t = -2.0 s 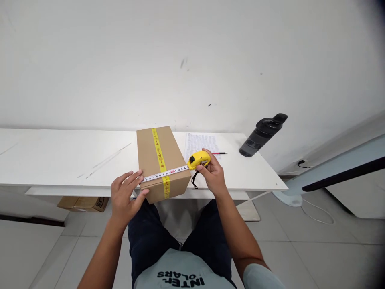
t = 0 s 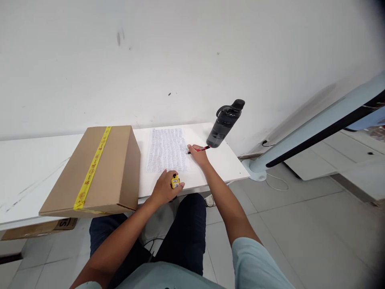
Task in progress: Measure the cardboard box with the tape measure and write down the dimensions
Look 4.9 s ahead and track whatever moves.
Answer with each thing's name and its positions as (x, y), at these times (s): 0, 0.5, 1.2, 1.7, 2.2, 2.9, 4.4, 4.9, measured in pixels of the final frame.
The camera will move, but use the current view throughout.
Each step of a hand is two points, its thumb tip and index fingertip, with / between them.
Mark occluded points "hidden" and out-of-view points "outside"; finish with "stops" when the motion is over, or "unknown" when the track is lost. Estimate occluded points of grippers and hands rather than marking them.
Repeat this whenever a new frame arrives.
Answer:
yellow tape measure: (176, 181) (175, 181) (175, 182) (174, 182) (175, 182) (176, 183) (120, 270) (154, 197)
red and black pen: (199, 149) (198, 150) (200, 150) (199, 150) (200, 150) (201, 150) (176, 155) (176, 155)
left hand: (182, 184)/(178, 177) (181, 183)/(178, 176) (181, 183)/(178, 177) (181, 184)/(178, 177) (181, 184)/(177, 178) (182, 185)/(178, 177) outside/(111, 272) (5, 221)/(7, 211)
right hand: (189, 145)/(190, 153) (188, 148)/(191, 155) (190, 148)/(194, 154) (190, 148)/(193, 155) (190, 148)/(193, 155) (191, 147)/(192, 155) (116, 284)/(127, 249) (161, 197)/(181, 173)

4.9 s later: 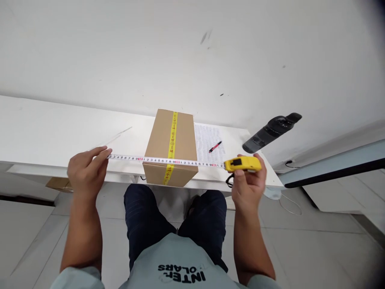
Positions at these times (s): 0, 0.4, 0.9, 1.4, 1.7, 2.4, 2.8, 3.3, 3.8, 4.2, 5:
cardboard box with yellow tape: (171, 148) (171, 148) (171, 148) (171, 148) (171, 148) (170, 147) (180, 148) stops
yellow tape measure: (243, 165) (211, 156) (211, 156) (216, 165) (211, 196) (212, 208) (203, 201) (195, 199) (252, 144) (230, 143) (244, 145)
left hand: (105, 158)/(110, 152) (143, 170)/(146, 149) (152, 167)/(154, 149) (148, 173)/(154, 171) (202, 213)/(203, 216) (160, 173)/(173, 166) (181, 195)/(186, 186) (172, 205)/(182, 201) (109, 158)/(111, 151) (127, 164)/(129, 152) (122, 161)/(126, 155)
right hand: (237, 169)/(254, 155) (206, 162)/(216, 146) (204, 161)/(213, 147) (209, 170)/(216, 154) (214, 204)/(210, 182) (217, 209)/(209, 206) (207, 204)/(198, 197) (195, 202)/(191, 191) (246, 148)/(253, 139) (226, 148)/(234, 135) (237, 149)/(248, 136)

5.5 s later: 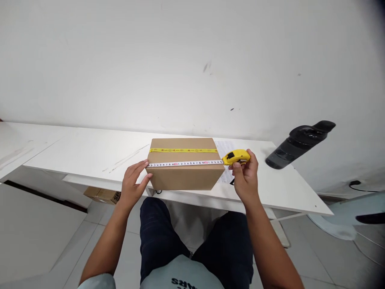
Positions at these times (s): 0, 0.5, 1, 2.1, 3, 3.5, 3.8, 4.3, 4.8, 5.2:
cardboard box with yellow tape: (184, 163) (184, 163) (184, 163) (180, 170) (181, 169) (181, 169) (181, 169) (182, 165) (169, 141) (169, 141)
yellow tape measure: (236, 157) (246, 189) (211, 207) (187, 209) (247, 191) (222, 162) (222, 160) (224, 163) (224, 190) (224, 227)
left hand: (150, 174)/(150, 162) (160, 203)/(164, 204) (175, 211)/(171, 198) (167, 139)/(160, 135) (141, 201)/(145, 193) (166, 206)/(165, 193) (172, 204)/(169, 188) (165, 189)/(163, 177) (174, 199)/(177, 203) (224, 242)/(225, 226)
right hand: (235, 163)/(246, 149) (243, 194)/(244, 174) (212, 211)/(218, 188) (188, 223)/(191, 204) (242, 197)/(254, 182) (228, 162)/(226, 153) (227, 163)/(226, 154) (220, 171)/(229, 156) (223, 191)/(225, 177) (227, 229)/(215, 228)

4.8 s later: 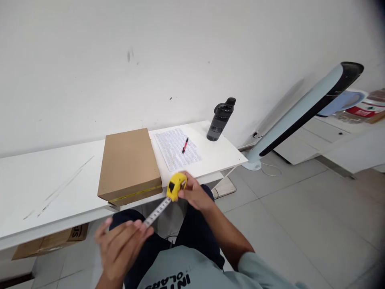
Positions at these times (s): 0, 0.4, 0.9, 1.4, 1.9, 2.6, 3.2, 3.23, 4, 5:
yellow tape measure: (176, 185) (189, 215) (188, 183) (172, 144) (163, 146) (165, 146) (167, 146) stops
red and black pen: (185, 145) (185, 145) (185, 145) (185, 145) (185, 145) (198, 149) stops
left hand: (132, 219)/(133, 224) (192, 228)/(189, 214) (199, 187)/(188, 173) (178, 139)/(172, 141) (170, 144)/(165, 143) (171, 144)/(164, 140) (174, 145)/(167, 142) stops
right hand: (175, 187)/(175, 172) (192, 215)/(184, 219) (194, 176)/(188, 172) (180, 177)/(183, 167) (185, 153)/(178, 148) (185, 147)/(187, 154) (184, 152)/(190, 158) stops

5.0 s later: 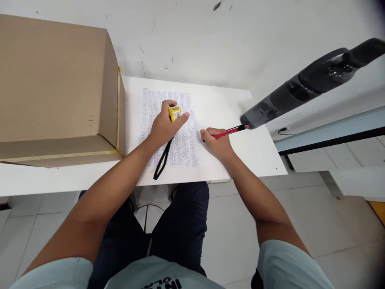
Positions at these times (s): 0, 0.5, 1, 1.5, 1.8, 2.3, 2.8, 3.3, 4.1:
cardboard box with yellow tape: (61, 92) (61, 92) (61, 92) (61, 92) (61, 92) (61, 92) (61, 92) (61, 116) (34, 142)
yellow tape measure: (175, 113) (176, 114) (175, 118) outside outside (100, 137) (111, 112) (109, 114) (94, 137)
red and black pen: (225, 133) (225, 134) (208, 133) (173, 134) (186, 136) stops
left hand: (186, 115)/(177, 107) (187, 115)/(177, 108) (190, 126)/(181, 109) unknown
right hand: (201, 130)/(206, 143) (201, 131)/(206, 143) (198, 122)/(194, 126) (191, 132)/(183, 118) outside/(83, 226) unknown

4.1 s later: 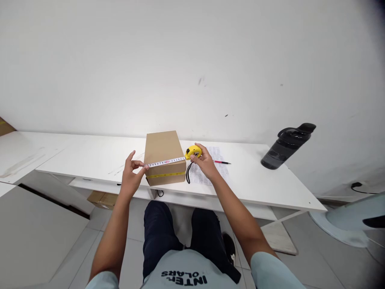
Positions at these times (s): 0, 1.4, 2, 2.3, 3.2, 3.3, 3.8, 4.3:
yellow tape measure: (193, 153) (224, 212) (206, 198) (195, 195) (206, 166) (206, 166) (208, 184) (194, 205)
left hand: (147, 166)/(135, 151) (168, 180)/(171, 164) (143, 175)/(147, 165) (184, 206)/(188, 197) (132, 171)/(133, 164) (135, 172)/(134, 163) (151, 198)/(152, 196) (162, 198)/(156, 186)
right hand: (191, 155)/(193, 143) (223, 211)/(226, 206) (206, 203)/(209, 193) (195, 201)/(195, 186) (206, 171)/(210, 158) (206, 171)/(210, 158) (209, 190)/(210, 175) (197, 206)/(196, 190)

